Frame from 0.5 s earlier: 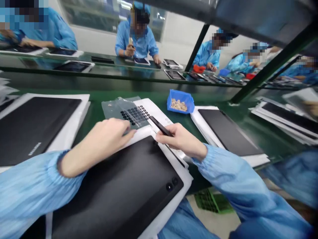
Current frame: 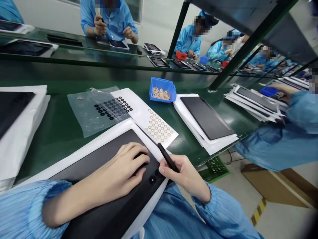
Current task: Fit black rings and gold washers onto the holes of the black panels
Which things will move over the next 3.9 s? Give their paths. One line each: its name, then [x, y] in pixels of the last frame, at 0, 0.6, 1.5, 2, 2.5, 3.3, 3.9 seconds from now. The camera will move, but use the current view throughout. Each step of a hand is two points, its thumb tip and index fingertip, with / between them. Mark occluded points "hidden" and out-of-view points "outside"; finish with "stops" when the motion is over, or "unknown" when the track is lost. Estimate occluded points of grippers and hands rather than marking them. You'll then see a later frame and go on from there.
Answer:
black tweezers: [168, 159] [166, 163] [190, 165] [189, 164] [188, 163] [106, 104] [135, 109]
left hand: [142, 165]/[149, 165] [143, 165]/[149, 165] [138, 172]/[160, 173] [140, 172]/[160, 173] [140, 173]/[159, 175] [91, 133]/[95, 139] [94, 131]/[101, 130]
right hand: [159, 167]/[164, 174] [161, 168]/[170, 177] [179, 159]/[174, 169] [176, 158]/[174, 170] [174, 159]/[176, 167] [95, 110]/[100, 111] [130, 111]/[137, 120]

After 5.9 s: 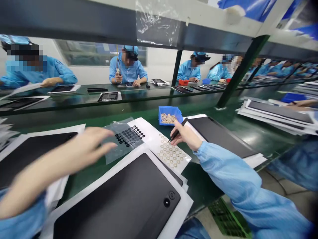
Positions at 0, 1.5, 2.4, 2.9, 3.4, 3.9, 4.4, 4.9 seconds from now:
black tweezers: [178, 131] [191, 178] [194, 179] [194, 179] [195, 181] [199, 184] [198, 184] [199, 189]
right hand: [171, 120]/[171, 134] [186, 173]/[185, 181] [187, 176]/[187, 183] [186, 177]/[185, 183] [185, 178]/[185, 184] [191, 182]/[189, 185] [189, 181]/[187, 185] [193, 188]/[190, 192]

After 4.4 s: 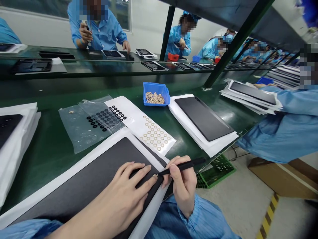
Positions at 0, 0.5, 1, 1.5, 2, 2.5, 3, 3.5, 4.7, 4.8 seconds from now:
black tweezers: [181, 167] [182, 172] [160, 85] [153, 78] [99, 120] [99, 115] [98, 117] [118, 112] [161, 163] [165, 159]
clear plastic sheet of black rings: [90, 123] [90, 123] [90, 123] [92, 124] [89, 118] [89, 114] [93, 113] [91, 122] stops
left hand: [140, 189]/[158, 180] [143, 187]/[149, 181] [123, 163]/[127, 153] [79, 135]/[49, 146] [84, 125]/[87, 129] [95, 119]/[98, 121] [98, 122]/[99, 124] [87, 134]/[72, 145] [138, 170]/[142, 170] [139, 174]/[148, 171]
right hand: [173, 165]/[170, 168] [176, 172]/[173, 176] [156, 84]/[158, 84] [150, 80]/[148, 81] [100, 122]/[103, 122] [96, 120]/[96, 124] [98, 121]/[100, 125] [112, 123]/[118, 127] [155, 177]/[159, 178] [155, 169]/[161, 174]

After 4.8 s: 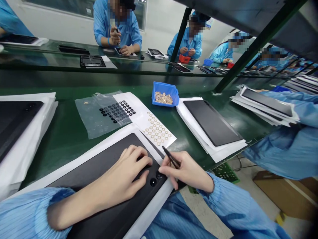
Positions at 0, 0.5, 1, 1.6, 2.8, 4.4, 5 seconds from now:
black tweezers: [171, 158] [183, 173] [184, 172] [184, 174] [125, 113] [170, 107] [164, 107]
black tablet back panel: [108, 186] [108, 186] [108, 186] [108, 186] [108, 186] hidden [45, 94]
white foam sheet: [106, 183] [106, 183] [106, 183] [106, 183] [106, 183] hidden [50, 102]
small black ring: [160, 175] [160, 177] [160, 176] [160, 175] [20, 100] stops
left hand: [145, 169]/[153, 168] [143, 174]/[162, 175] [145, 175]/[161, 175] [145, 175]/[161, 176] [145, 177]/[154, 177] unknown
right hand: [161, 167]/[165, 173] [178, 176]/[175, 172] [176, 173]/[174, 172] [173, 175]/[173, 173] [117, 116]/[122, 123] [161, 98]/[160, 116] [158, 103]/[161, 108]

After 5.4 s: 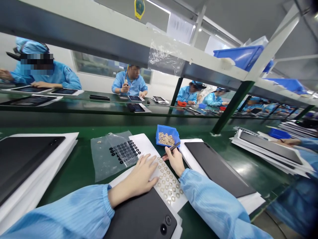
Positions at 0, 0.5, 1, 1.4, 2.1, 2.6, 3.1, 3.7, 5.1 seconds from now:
black tweezers: [170, 150] [172, 149] [194, 205] [192, 205] [192, 205] [193, 206] [201, 217] [203, 211] [120, 144]
left hand: [157, 179]/[158, 165] [157, 178]/[158, 167] [158, 233]/[167, 227] [149, 234]/[172, 233] [150, 233]/[172, 234] [151, 233]/[171, 231] [152, 229]/[172, 224] [157, 223]/[166, 216] [115, 146]/[116, 148]
right hand: [165, 146]/[167, 150] [166, 145]/[167, 150] [187, 199]/[186, 209] [185, 198]/[183, 209] [184, 197]/[183, 211] [184, 202]/[184, 212] [188, 213]/[184, 216] [193, 206]/[191, 212] [116, 149]/[115, 152]

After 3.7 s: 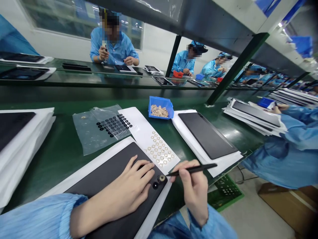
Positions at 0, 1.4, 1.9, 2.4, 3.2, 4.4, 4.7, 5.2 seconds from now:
black tweezers: [192, 170] [107, 119] [106, 117] [145, 143] [167, 164] [182, 168] stops
small black ring: hidden hidden hidden [140, 159] [160, 178] stops
left hand: [149, 182]/[157, 176] [102, 121]/[104, 123] [103, 123]/[104, 125] [96, 135]/[87, 137] [141, 176]/[143, 182] [147, 181]/[161, 179] stops
right hand: [183, 167]/[180, 172] [103, 124]/[102, 127] [106, 125]/[106, 128] [140, 157]/[145, 158] [160, 176]/[164, 179] [170, 170]/[173, 172] stops

